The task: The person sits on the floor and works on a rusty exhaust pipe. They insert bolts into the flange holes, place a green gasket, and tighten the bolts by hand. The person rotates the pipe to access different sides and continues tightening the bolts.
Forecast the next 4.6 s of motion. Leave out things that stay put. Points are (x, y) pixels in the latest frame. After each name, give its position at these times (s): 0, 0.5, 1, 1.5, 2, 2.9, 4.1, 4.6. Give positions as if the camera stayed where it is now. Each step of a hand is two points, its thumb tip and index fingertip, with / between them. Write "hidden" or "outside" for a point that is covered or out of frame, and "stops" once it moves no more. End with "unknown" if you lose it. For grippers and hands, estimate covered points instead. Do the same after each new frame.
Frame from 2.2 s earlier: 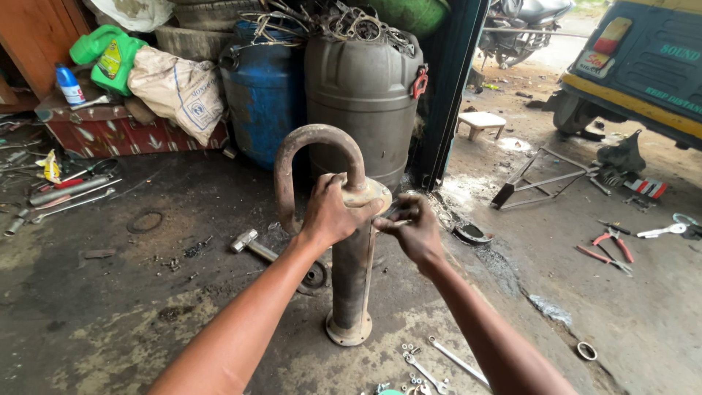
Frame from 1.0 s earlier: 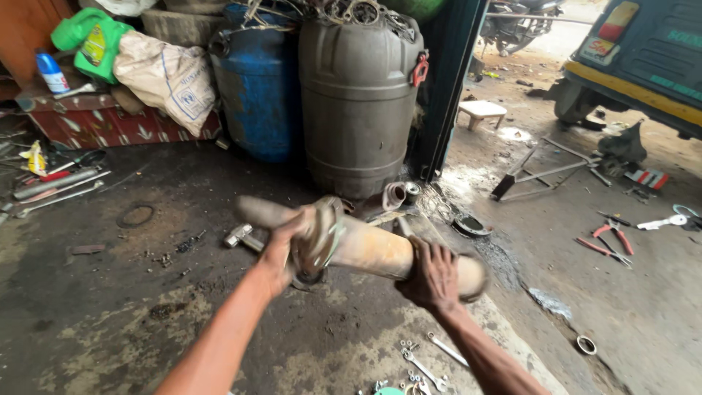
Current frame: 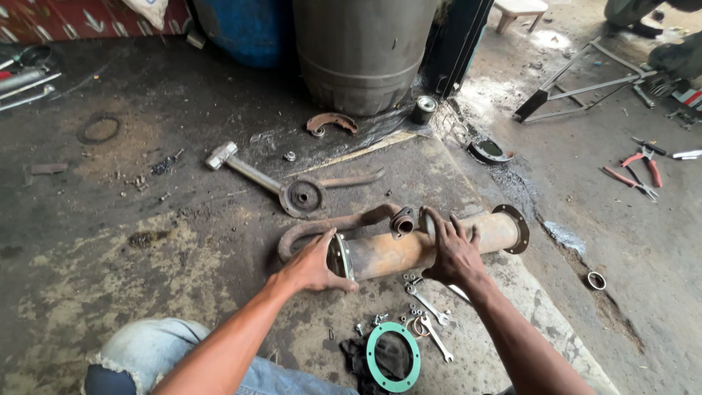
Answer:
rusty exhaust pipe: (411, 251) (411, 250) (413, 253) (417, 249) (416, 242) (426, 247) (419, 236) (428, 219)
left hand: (351, 294)/(326, 228) (344, 284)/(331, 232) (341, 284)/(334, 259) (339, 232)/(334, 244) (344, 221)/(331, 232) (396, 220)/(366, 182) (291, 250)/(294, 228) (291, 232)/(303, 217)
right hand: (424, 278)/(431, 205) (425, 270)/(440, 229) (422, 285)/(430, 205) (443, 273)/(431, 225) (453, 228)/(473, 234) (463, 237)/(441, 243) (456, 222)/(435, 228) (472, 204)/(463, 212)

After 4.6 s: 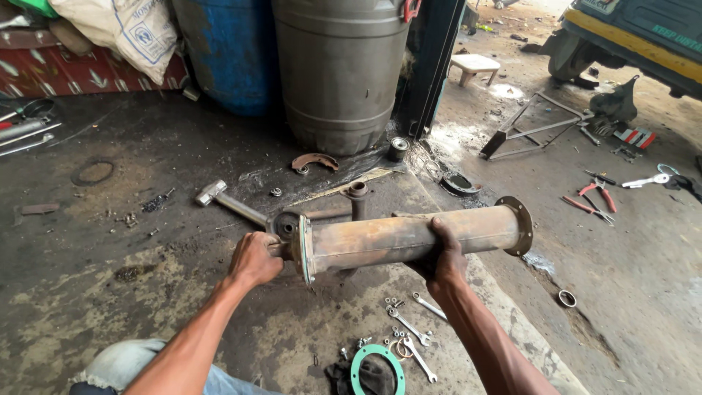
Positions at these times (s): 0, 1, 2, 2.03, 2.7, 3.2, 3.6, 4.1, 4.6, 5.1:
rusty exhaust pipe: (400, 239) (406, 247) (405, 250) (405, 250) (405, 252) (410, 184) (364, 180) (355, 187) (353, 169) (354, 168)
left hand: (274, 258)/(286, 243) (282, 268)/(284, 264) (280, 269)/(284, 263) (280, 269)/(284, 265) (296, 279)/(308, 225) (347, 305)/(337, 237) (338, 311)/(324, 245) (339, 307)/(326, 245) (315, 255)/(319, 246) (318, 255)/(328, 248)
right hand: (436, 223)/(432, 232) (439, 231)/(432, 239) (439, 235)/(431, 241) (439, 236)/(432, 243) (435, 239)/(436, 242) (412, 178)/(442, 149) (336, 184)/(394, 126) (331, 190)/(377, 141) (326, 187)/(367, 130) (326, 186)/(370, 128)

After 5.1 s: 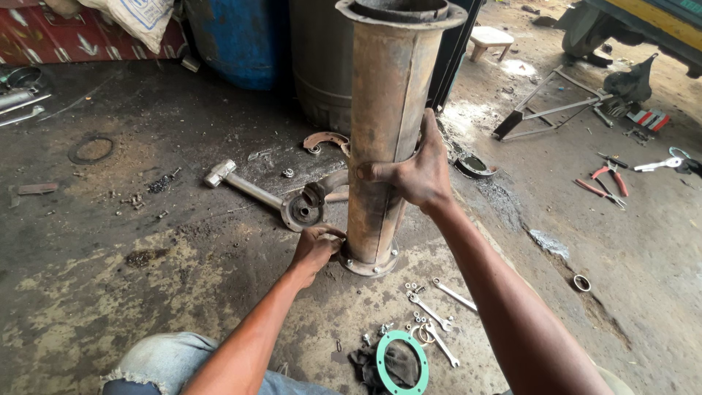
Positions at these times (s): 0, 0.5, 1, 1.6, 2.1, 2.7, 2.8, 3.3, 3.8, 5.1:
rusty exhaust pipe: (382, 154) (388, 155) (400, 147) (381, 154) (378, 151) (391, 152) (398, 147) (409, 147) (401, 149) (376, 154)
left hand: (337, 243)/(346, 236) (340, 245)/(349, 241) (342, 243)/(348, 238) (339, 243)/(347, 244) (338, 245)/(344, 241) (338, 241)/(347, 235) (343, 245)/(344, 232) (345, 241)/(351, 235) (341, 245)/(353, 240) (385, 273)/(347, 228)
right hand: (361, 173)/(406, 110) (371, 177)/(412, 111) (388, 166)/(423, 106) (368, 171)/(407, 117) (363, 172)/(401, 116) (382, 170)/(415, 109) (390, 164)/(420, 113) (394, 165)/(426, 114) (387, 169)/(425, 113) (358, 167)/(401, 136)

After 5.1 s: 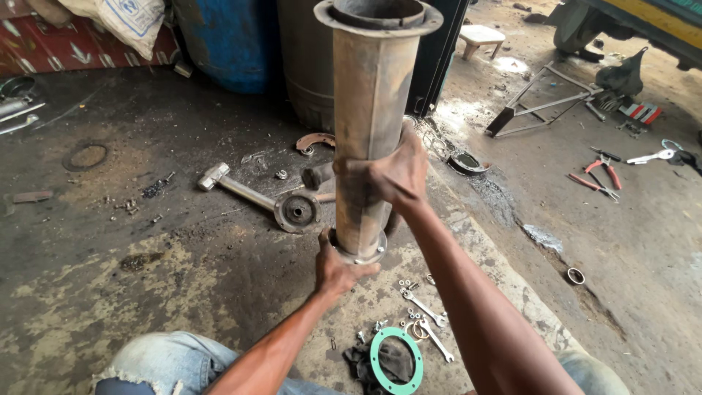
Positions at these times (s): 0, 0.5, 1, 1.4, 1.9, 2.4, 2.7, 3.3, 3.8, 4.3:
rusty exhaust pipe: (365, 151) (413, 136) (411, 245) (403, 249) (410, 250) (412, 253) (420, 248) stops
steel combination wrench: (424, 308) (424, 308) (424, 308) (424, 308) (415, 300) (417, 299) (410, 246) (373, 237) (364, 208) (360, 234)
left hand: (378, 269)/(339, 226) (330, 254)/(303, 185) (336, 295)/(329, 246) (329, 298)/(316, 216) (334, 295)/(325, 216) (341, 278)/(325, 220) (344, 252)/(332, 218) (342, 255)/(344, 227) stops
right hand: (347, 165)/(389, 133) (432, 97)/(451, 98) (446, 217)/(433, 236) (440, 238)/(426, 274) (423, 318)/(433, 310) (422, 297)/(419, 298) (407, 239)/(405, 248) (377, 244)/(377, 251) (360, 200)/(358, 215) (353, 252)/(353, 243)

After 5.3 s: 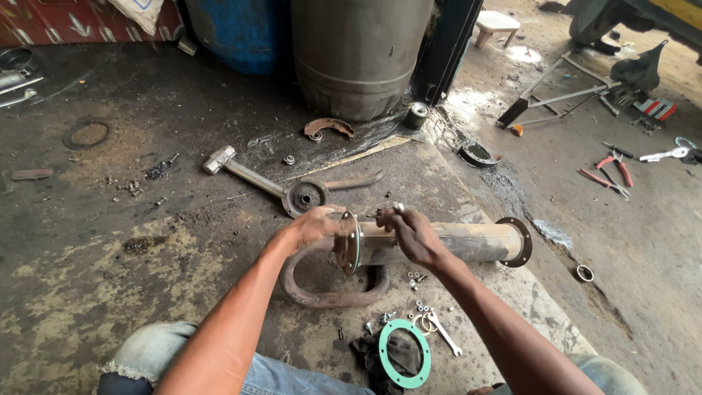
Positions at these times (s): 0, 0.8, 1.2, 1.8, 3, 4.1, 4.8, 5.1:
steel combination wrench: (391, 214) (375, 252) (377, 196) (379, 247) (379, 242) (379, 234) (382, 240) (376, 224)
left hand: (352, 228)/(342, 211) (351, 228)/(349, 241) (349, 231)/(349, 232) (348, 236)/(335, 217) (351, 235)/(345, 227) (352, 232)/(342, 228) (350, 233)/(336, 238) (342, 235)/(337, 235)
right hand: (394, 212)/(385, 228) (364, 250)/(369, 250) (381, 181)/(373, 202) (373, 244)/(372, 250) (370, 243)/(370, 240) (368, 238)/(363, 237) (368, 243)/(366, 241) (364, 226)/(366, 233)

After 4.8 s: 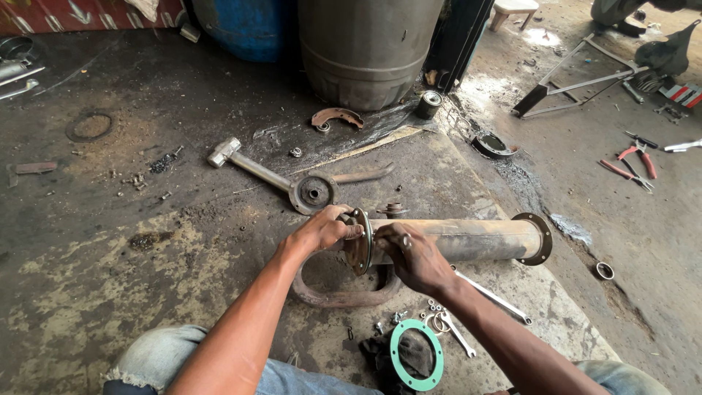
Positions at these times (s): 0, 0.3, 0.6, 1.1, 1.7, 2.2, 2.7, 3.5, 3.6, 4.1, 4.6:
steel combination wrench: (397, 239) (391, 221) (404, 187) (389, 222) (395, 237) (389, 206) (393, 254) (383, 205) (385, 202) (400, 245) (394, 264)
left hand: (363, 228)/(348, 233) (354, 230)/(349, 230) (357, 228)/(349, 228) (356, 229)/(351, 232) (363, 231)/(353, 231) (355, 229)/(352, 229) (336, 237)/(328, 244) (368, 252)/(331, 249) (369, 255)/(332, 255) (362, 237)/(330, 245) (366, 235)/(330, 247)
right hand: (382, 241)/(380, 239) (379, 223)/(380, 229) (392, 191)/(388, 206) (379, 228)/(379, 234) (381, 237)/(380, 241) (378, 213)/(377, 228) (381, 252)/(379, 246) (386, 196)/(382, 217) (386, 181)/(377, 199) (386, 239)/(388, 242) (382, 264)/(386, 256)

